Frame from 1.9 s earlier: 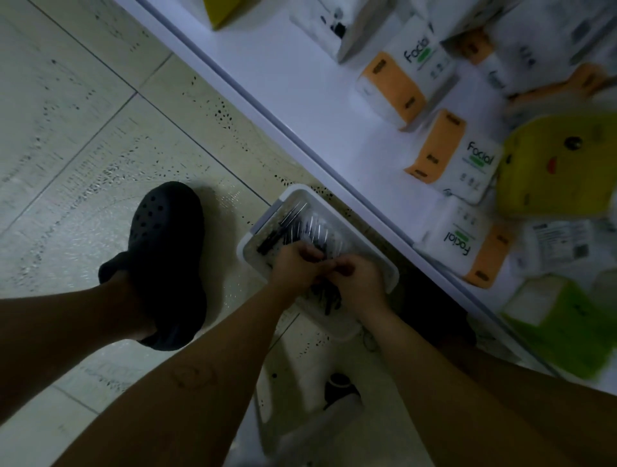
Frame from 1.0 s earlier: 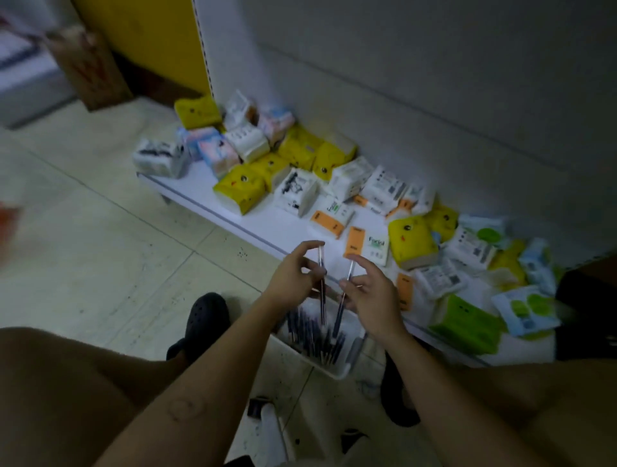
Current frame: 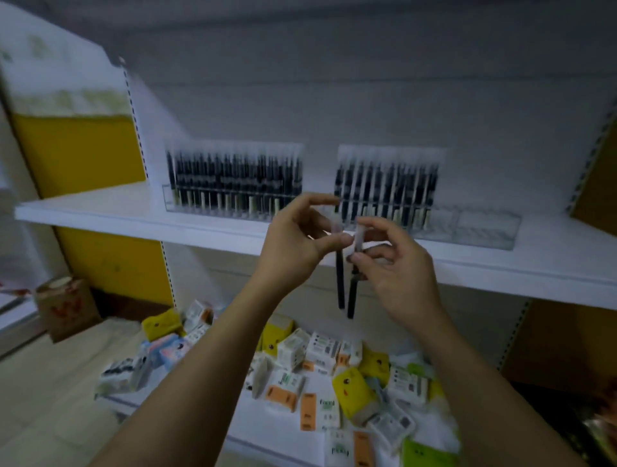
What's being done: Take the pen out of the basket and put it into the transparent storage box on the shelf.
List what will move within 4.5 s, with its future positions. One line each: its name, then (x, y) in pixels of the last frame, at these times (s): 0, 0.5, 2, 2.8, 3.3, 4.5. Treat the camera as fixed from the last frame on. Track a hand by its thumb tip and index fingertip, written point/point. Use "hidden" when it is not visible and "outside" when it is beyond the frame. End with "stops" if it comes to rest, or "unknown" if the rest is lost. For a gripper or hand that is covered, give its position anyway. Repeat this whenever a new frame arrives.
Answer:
black pen with clear cap: (339, 262) (436, 163) (421, 187) (420, 194) stops
black pen with clear cap: (355, 272) (459, 175) (431, 192) stops
left hand: (353, 237)/(341, 206) (465, 118)/(460, 95) (437, 156)/(437, 137) (432, 171)/(437, 138) (399, 191)/(404, 148) outside
right hand: (350, 251)/(356, 218) (464, 145)/(479, 111) (433, 177)/(436, 147) (432, 190)/(443, 141) (414, 188)/(432, 126) outside/(281, 459)

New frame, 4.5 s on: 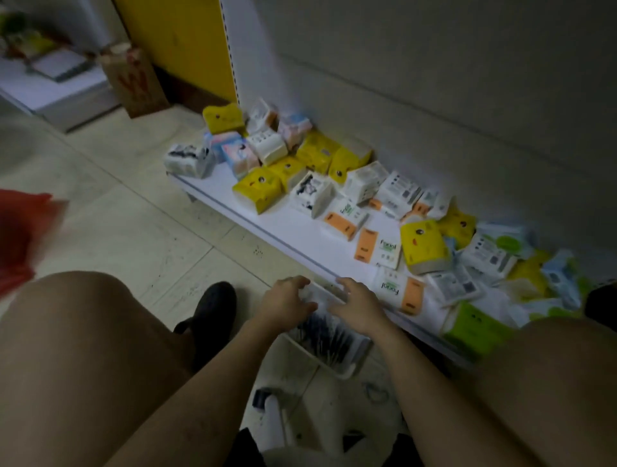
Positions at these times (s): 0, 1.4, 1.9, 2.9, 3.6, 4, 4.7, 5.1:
black pen with clear cap: hidden hidden hidden (349, 273) outside hidden hidden hidden
black pen with clear cap: hidden hidden hidden (375, 285) outside hidden hidden hidden
left hand: (319, 302)/(308, 279) (312, 322)/(310, 320) (314, 321)/(318, 316) (355, 262)/(365, 226) outside unknown
right hand: (325, 304)/(334, 280) (317, 334)/(311, 336) (329, 329)/(325, 327) (371, 261)/(376, 244) outside unknown

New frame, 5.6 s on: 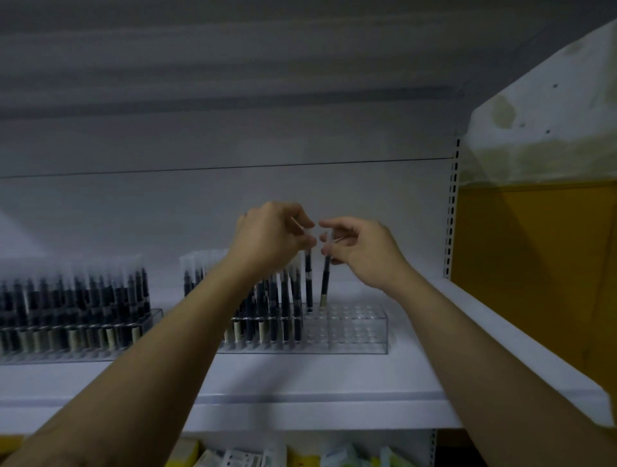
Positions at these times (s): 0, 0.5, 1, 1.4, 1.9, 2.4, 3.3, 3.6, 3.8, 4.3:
black pen with clear cap: (308, 274) (310, 285) (308, 285) (311, 285) (306, 285) (307, 294) hidden hidden hidden hidden
black pen with clear cap: (326, 272) (322, 287) (321, 287) (322, 289) (321, 290) (320, 291) (317, 294) (316, 295) (316, 295) hidden
left hand: (318, 236)/(314, 227) (321, 242)/(317, 235) (318, 234)/(311, 231) (321, 239)/(312, 235) (316, 248)/(304, 242) (314, 247)/(305, 241) (218, 295)/(222, 254) (126, 447)/(126, 395) outside outside
right hand: (325, 246)/(320, 220) (320, 263)/(321, 249) (319, 264)/(319, 250) (322, 260)/(322, 250) (322, 261)/(322, 249) (319, 262)/(317, 248) (227, 298)/(226, 243) (117, 451)/(117, 397) outside outside

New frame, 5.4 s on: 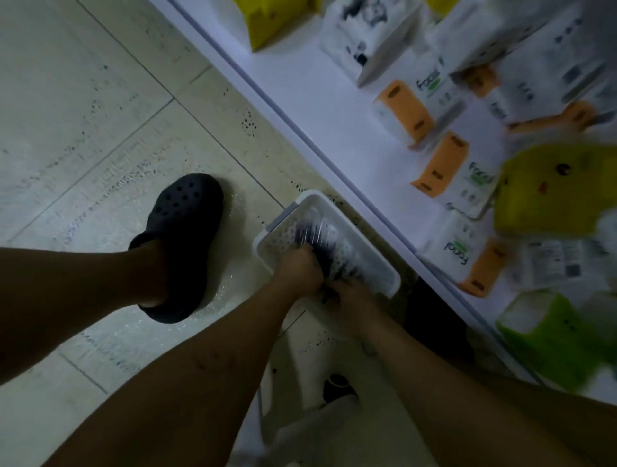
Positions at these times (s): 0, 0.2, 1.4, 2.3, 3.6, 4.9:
black pen with clear cap: hidden hidden (318, 268) (334, 287) hidden hidden
black pen with clear cap: hidden hidden (326, 288) (375, 295) hidden hidden
left hand: (318, 264)/(314, 259) (314, 255)/(306, 242) (313, 247)/(315, 244) (352, 257)/(358, 214) unknown
right hand: (326, 297)/(320, 281) (318, 294)/(310, 282) (330, 278)/(326, 275) (365, 274)/(390, 244) unknown

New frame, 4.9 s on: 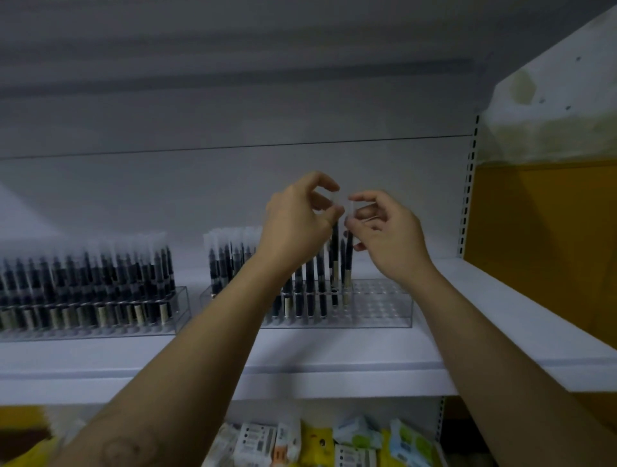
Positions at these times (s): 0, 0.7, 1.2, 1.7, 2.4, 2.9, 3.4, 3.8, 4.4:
black pen with clear cap: (335, 246) (332, 270) (331, 270) hidden hidden hidden hidden hidden hidden
black pen with clear cap: (349, 247) (343, 270) (344, 269) hidden hidden hidden hidden hidden hidden
left hand: (343, 203)/(339, 187) (342, 226)/(333, 222) (337, 239)/(334, 218) (262, 263)/(257, 221) outside outside outside outside outside
right hand: (348, 217)/(349, 196) (343, 247)/(339, 223) (341, 250)/(339, 218) (276, 259)/(276, 204) outside outside outside outside outside

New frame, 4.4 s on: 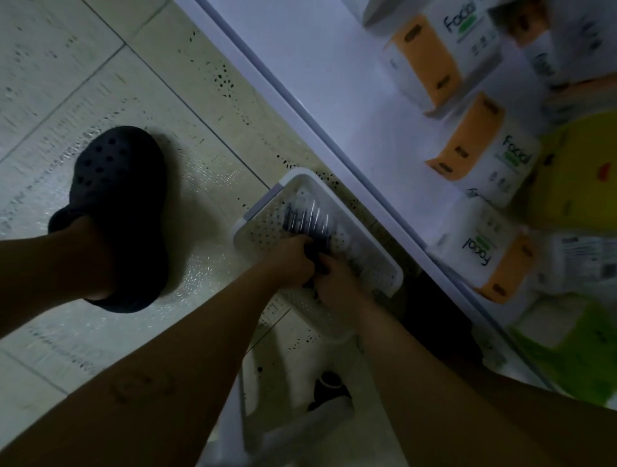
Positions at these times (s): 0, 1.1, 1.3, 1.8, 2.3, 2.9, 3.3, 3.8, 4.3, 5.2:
black pen with clear cap: hidden (312, 269) (314, 273) (379, 289) hidden hidden hidden hidden hidden hidden
black pen with clear cap: hidden (324, 278) (341, 268) (436, 303) hidden hidden hidden hidden hidden hidden
left hand: (316, 265)/(320, 252) (323, 260)/(300, 205) (323, 267)/(312, 186) (410, 250)/(447, 167) unknown
right hand: (313, 260)/(304, 257) (330, 267)/(322, 259) (328, 280)/(350, 260) (444, 257)/(442, 300) unknown

